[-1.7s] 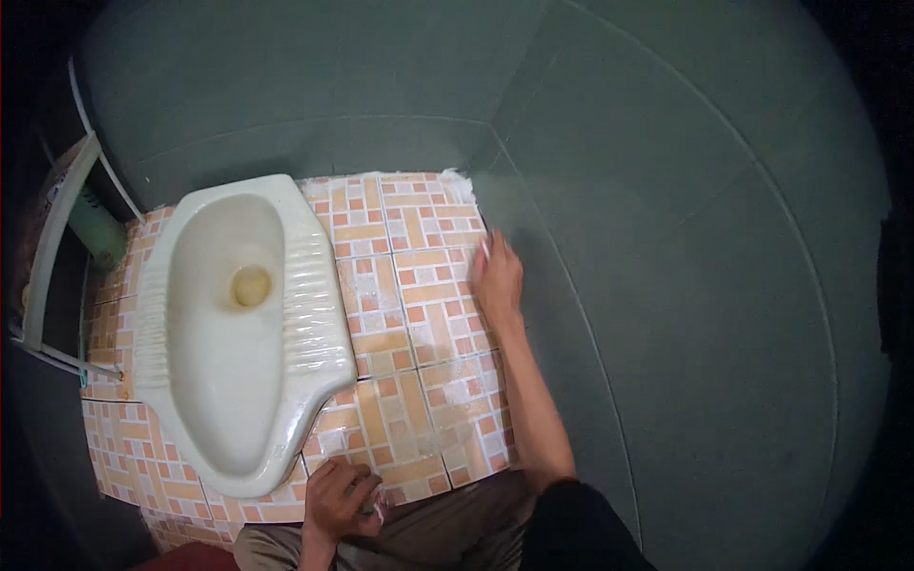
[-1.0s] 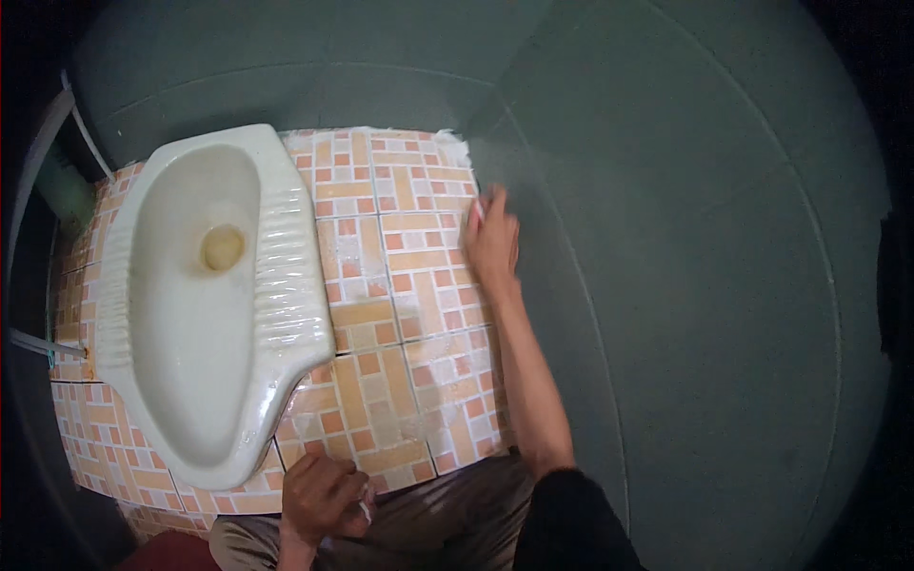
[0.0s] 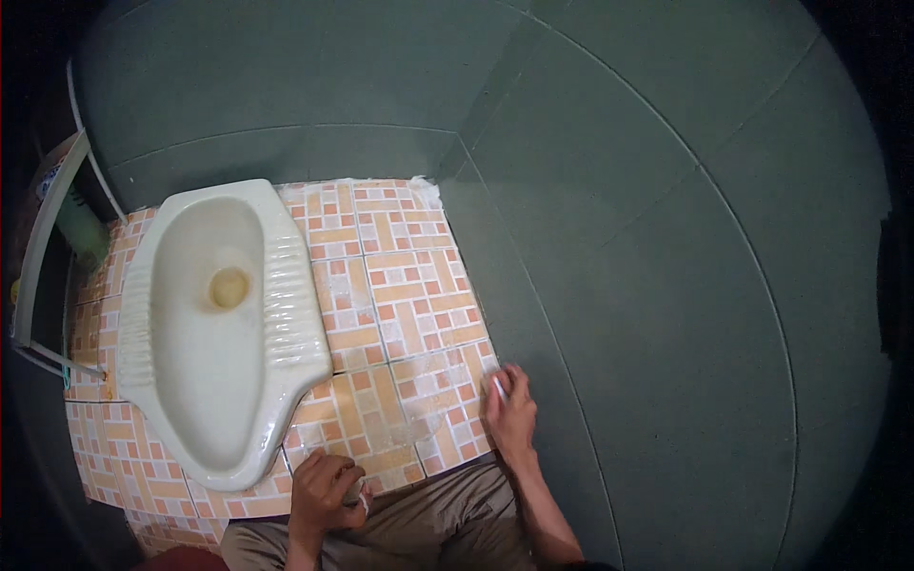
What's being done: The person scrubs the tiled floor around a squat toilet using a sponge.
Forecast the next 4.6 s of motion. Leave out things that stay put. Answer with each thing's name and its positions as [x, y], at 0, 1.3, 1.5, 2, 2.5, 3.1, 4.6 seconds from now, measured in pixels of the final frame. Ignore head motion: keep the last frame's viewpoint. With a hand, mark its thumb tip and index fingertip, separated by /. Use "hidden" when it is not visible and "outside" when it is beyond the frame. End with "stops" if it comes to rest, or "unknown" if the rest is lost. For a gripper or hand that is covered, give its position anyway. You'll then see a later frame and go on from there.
pink soapy sponge: [498, 385] [477, 360] [445, 253] [451, 267] [481, 379] [458, 269] [410, 454]
left hand: [361, 489]/[357, 477] [359, 484]/[354, 472] [360, 486]/[355, 472] [350, 480]/[348, 466] stops
right hand: [490, 382]/[505, 365] [471, 353]/[488, 336] [440, 250]/[453, 237] [450, 264]/[463, 250] [474, 374]/[491, 355] [452, 265]/[465, 251] [391, 448]/[399, 434]

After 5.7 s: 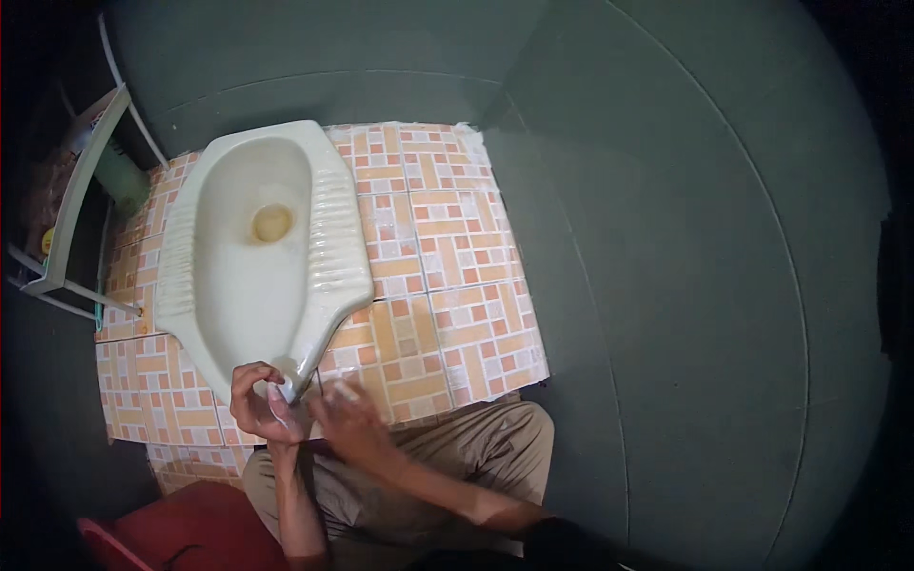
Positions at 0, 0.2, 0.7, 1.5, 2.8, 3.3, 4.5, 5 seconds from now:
pink soapy sponge: [334, 394] [450, 328] [521, 308] [388, 418] [465, 390] [348, 403] [457, 269] [335, 367]
left hand: [276, 384]/[269, 368] [294, 382]/[290, 371] [307, 376]/[302, 366] [312, 379]/[306, 369] [305, 375]/[301, 363] [296, 375]/[291, 363] [302, 374]/[299, 365] [310, 375]/[303, 363]
right hand: [323, 416]/[313, 396] [443, 337]/[444, 324] [505, 311]/[530, 292] [375, 432]/[398, 402] [444, 401]/[477, 381] [342, 420]/[355, 388] [440, 280]/[458, 260] [338, 386]/[340, 359]

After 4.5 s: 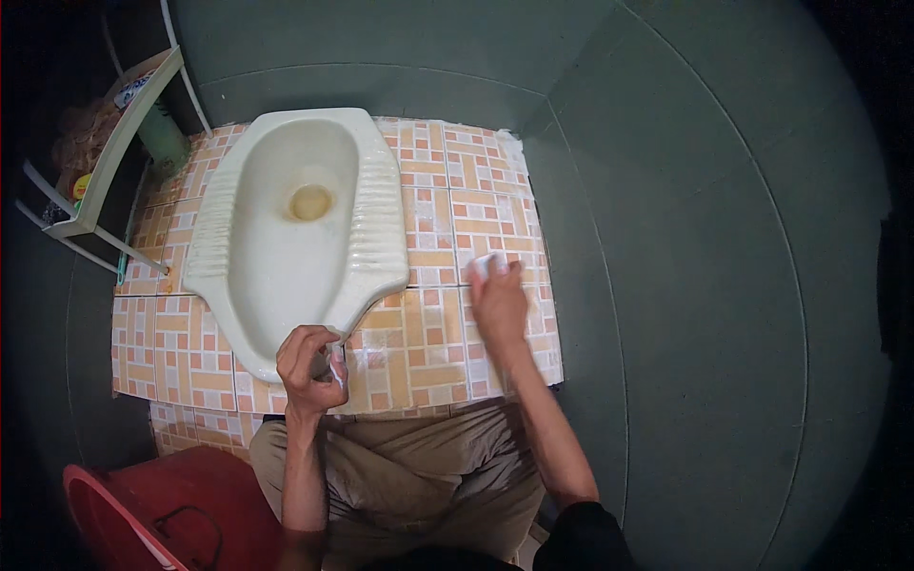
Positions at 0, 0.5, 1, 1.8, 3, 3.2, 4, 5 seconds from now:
pink soapy sponge: [488, 268] [359, 347] [384, 309] [393, 306] [365, 314] [370, 301] [374, 324] [367, 190]
right hand: [471, 276]/[490, 260] [360, 366]/[365, 341] [377, 328]/[382, 302] [386, 320]/[397, 290] [362, 336]/[364, 295] [364, 325]/[358, 287] [372, 335]/[373, 293] [359, 208]/[366, 174]

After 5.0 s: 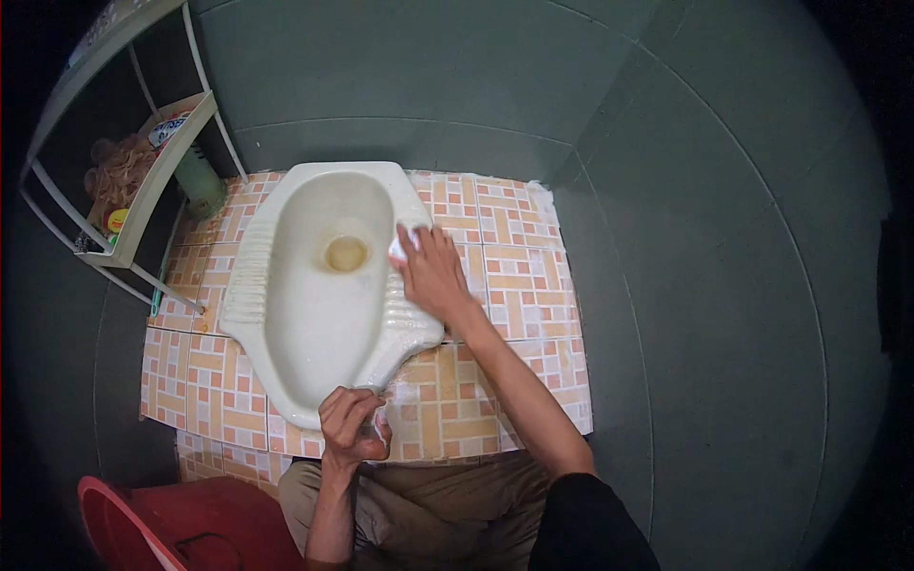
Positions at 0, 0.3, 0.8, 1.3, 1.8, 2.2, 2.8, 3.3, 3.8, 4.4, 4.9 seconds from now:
pink soapy sponge: [406, 244] [410, 342] [401, 192] [415, 342] [402, 200] [413, 287] [410, 210] [412, 336] [410, 224] [416, 333] [409, 224]
right hand: [397, 262]/[404, 228] [401, 358]/[396, 317] [388, 199]/[396, 183] [400, 344]/[406, 322] [394, 200]/[407, 184] [398, 295]/[409, 272] [397, 216]/[410, 196] [395, 338]/[407, 317] [397, 230]/[410, 213] [396, 336]/[408, 315] [397, 226]/[411, 211]

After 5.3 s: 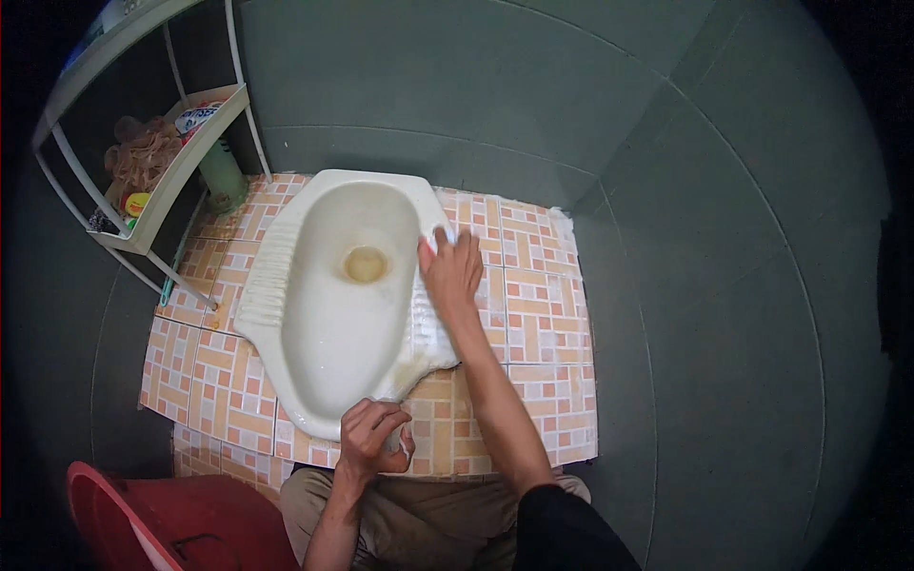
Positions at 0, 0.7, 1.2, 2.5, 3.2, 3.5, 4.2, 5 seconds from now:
pink soapy sponge: [436, 241] [435, 223] [441, 338] [439, 299] [439, 268] [440, 315] [433, 302] [436, 198]
right hand: [427, 243]/[443, 231] [431, 224]/[441, 222] [433, 330]/[440, 321] [433, 296]/[441, 290] [432, 266]/[442, 257] [434, 308]/[442, 305] [429, 294]/[439, 290] [432, 198]/[442, 196]

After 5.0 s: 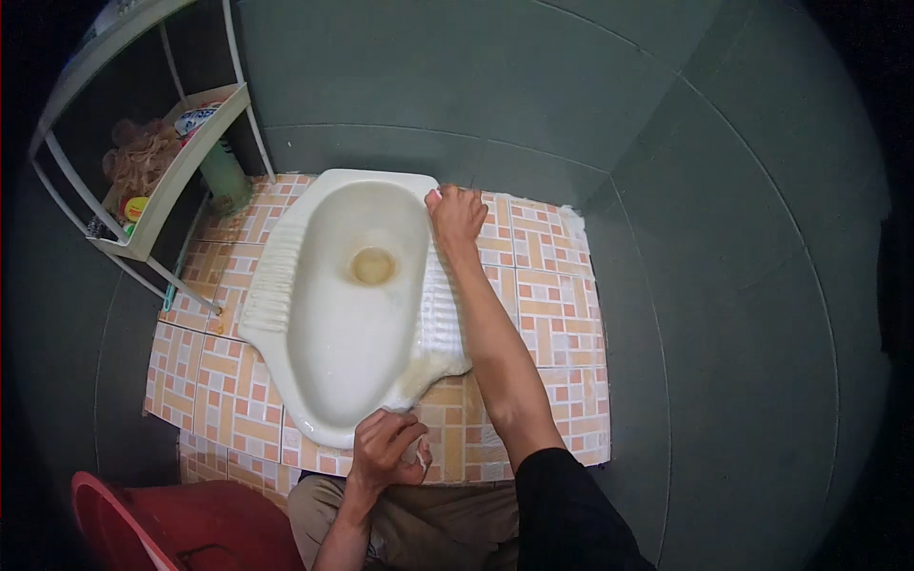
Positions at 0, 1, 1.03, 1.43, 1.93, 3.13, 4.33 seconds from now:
pink soapy sponge: [437, 197] [415, 174] [417, 174] [438, 313] [434, 230] [441, 213] [429, 270]
right hand: [433, 198]/[443, 195] [417, 176]/[428, 177] [416, 174]/[426, 174] [431, 308]/[442, 297] [432, 228]/[439, 224] [433, 214]/[441, 208] [420, 268]/[431, 260]

